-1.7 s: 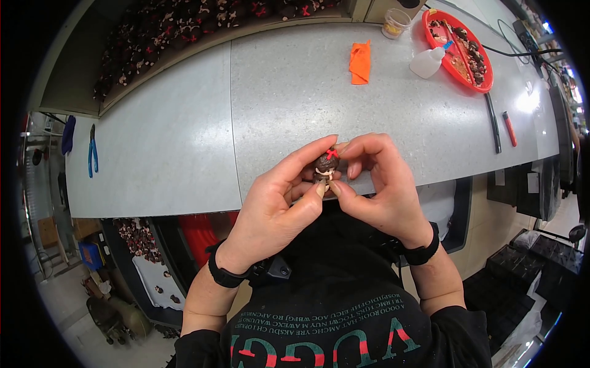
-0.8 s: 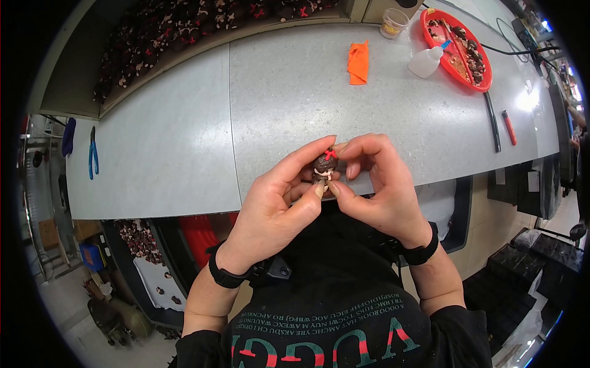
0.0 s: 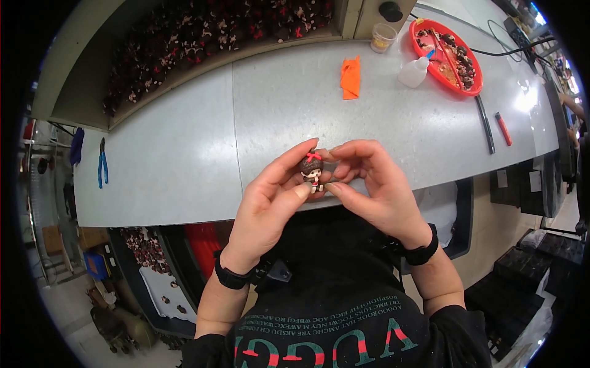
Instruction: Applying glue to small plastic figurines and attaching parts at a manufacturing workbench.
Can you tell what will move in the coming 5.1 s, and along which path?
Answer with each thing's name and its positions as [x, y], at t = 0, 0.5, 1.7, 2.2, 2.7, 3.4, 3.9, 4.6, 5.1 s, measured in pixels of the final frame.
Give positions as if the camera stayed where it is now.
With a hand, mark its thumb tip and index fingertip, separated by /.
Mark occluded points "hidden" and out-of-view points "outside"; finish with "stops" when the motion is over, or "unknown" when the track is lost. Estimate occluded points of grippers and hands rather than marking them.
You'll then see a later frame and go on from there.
brown doll figurine with red bow: [313, 172] [317, 184] [308, 172] [302, 173] [302, 180] hidden hidden hidden hidden
left hand: [307, 185]/[311, 142] [299, 182]/[308, 147] [283, 165]/[298, 138] [278, 164]/[296, 142] [275, 167]/[297, 145] [235, 209]/[246, 177] [169, 52]/[170, 44] [171, 37]/[173, 23] unknown
right hand: [335, 189]/[335, 154] [324, 212]/[331, 162] [317, 196]/[317, 147] [311, 196]/[300, 150] [308, 208]/[295, 153] [427, 224]/[424, 219] [442, 214]/[440, 213] [471, 154]/[451, 139] unknown

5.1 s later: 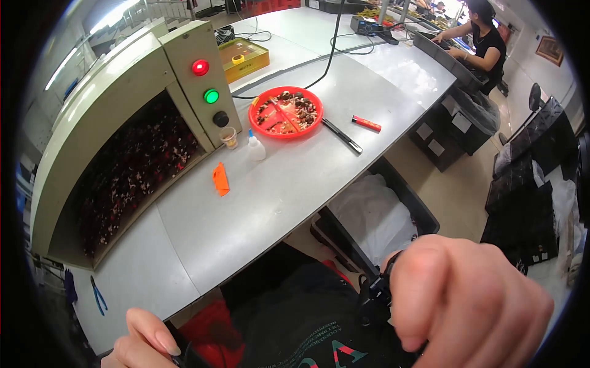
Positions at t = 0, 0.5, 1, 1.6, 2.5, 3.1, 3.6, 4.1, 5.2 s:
brown doll figurine with red bow: hidden hidden hidden hidden hidden hidden hidden [178, 233] [221, 244]
right hand: [456, 351]/[452, 340] outside outside [183, 316]/[214, 295] [246, 125]/[239, 141] [217, 167]/[219, 180] [211, 172]/[213, 183] [182, 233]/[174, 225] [231, 258]/[230, 241]

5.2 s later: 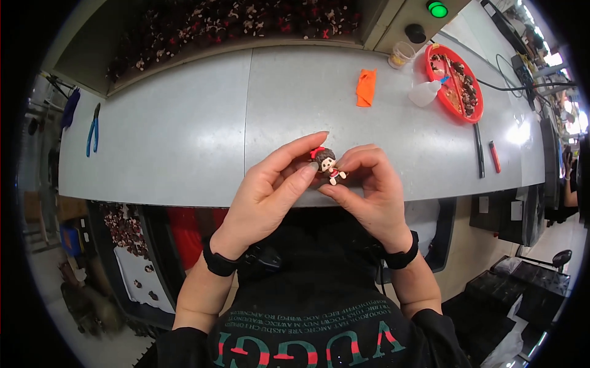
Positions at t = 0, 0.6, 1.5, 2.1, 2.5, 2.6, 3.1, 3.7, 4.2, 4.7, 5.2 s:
brown doll figurine with red bow: [328, 166] [328, 169] [326, 166] [329, 170] [327, 168] [327, 167] [321, 164] [320, 168] [322, 169] [334, 176] [330, 178]
left hand: [312, 168]/[323, 136] [314, 180]/[324, 140] [314, 173]/[320, 143] [317, 177]/[323, 150] [314, 175]/[321, 148] [314, 172]/[321, 147] [317, 171]/[322, 145] [316, 163]/[322, 157] [317, 160]/[323, 161] [326, 152]/[341, 154] [318, 147]/[350, 147]
right hand: [326, 189]/[343, 169] [323, 192]/[345, 175] [330, 183]/[340, 164] [331, 186]/[336, 168] [332, 185]/[332, 176] [334, 189]/[327, 188] [330, 175]/[339, 164] [325, 183]/[331, 168] [327, 183]/[331, 169] [341, 184]/[337, 165] [342, 182]/[337, 166]

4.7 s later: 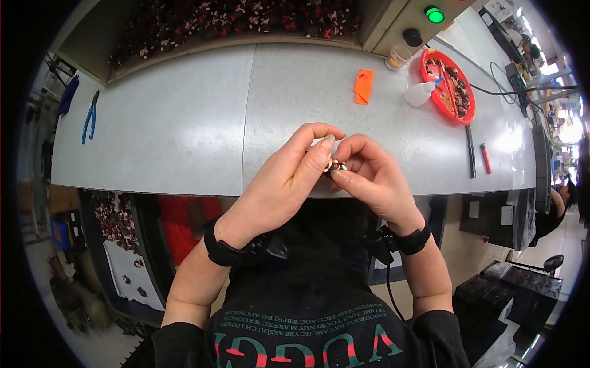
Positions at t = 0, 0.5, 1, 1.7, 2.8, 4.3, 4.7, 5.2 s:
brown doll figurine with red bow: [332, 167] [328, 168] [332, 178] [331, 179] [324, 173] [328, 169] stops
left hand: [326, 141]/[339, 145] [318, 137]/[347, 140] [319, 134]/[349, 148] [327, 147]/[349, 152] [318, 144]/[338, 144] [318, 150]/[335, 154] [316, 148]/[335, 152] [319, 145]/[338, 150]
right hand: [338, 175]/[335, 157] [340, 172]/[335, 157] [342, 190]/[338, 160] [333, 197]/[342, 170] [324, 186]/[329, 173] [335, 185]/[345, 171] [333, 184]/[344, 172] [336, 181]/[343, 166]

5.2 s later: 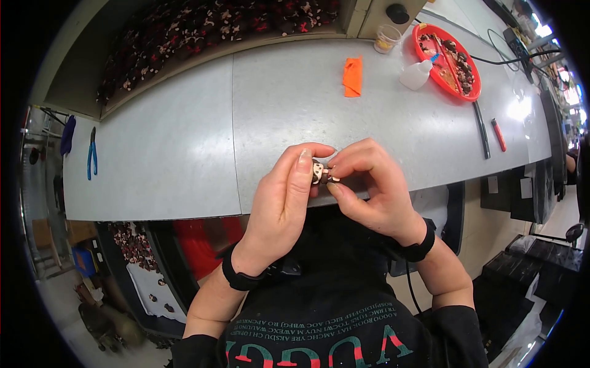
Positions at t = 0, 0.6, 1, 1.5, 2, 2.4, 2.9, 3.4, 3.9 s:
brown doll figurine with red bow: [322, 173] [326, 175] [333, 165] [335, 177] [333, 183] [332, 184] [332, 179] [333, 180] [334, 173]
left hand: [306, 155]/[332, 154] [313, 163]/[328, 154] [328, 184]/[331, 137] [330, 196]/[341, 148] [327, 199]/[340, 159] [326, 198]/[338, 164] [325, 195]/[339, 155] [327, 197]/[340, 160] [333, 190]/[340, 148]
right hand: [335, 188]/[339, 172] [336, 191]/[339, 179] [340, 183]/[347, 171] [354, 189]/[352, 177] [348, 192]/[349, 181] [347, 193]/[348, 185] [347, 186]/[347, 177] [349, 188]/[348, 177] [355, 180]/[354, 168]

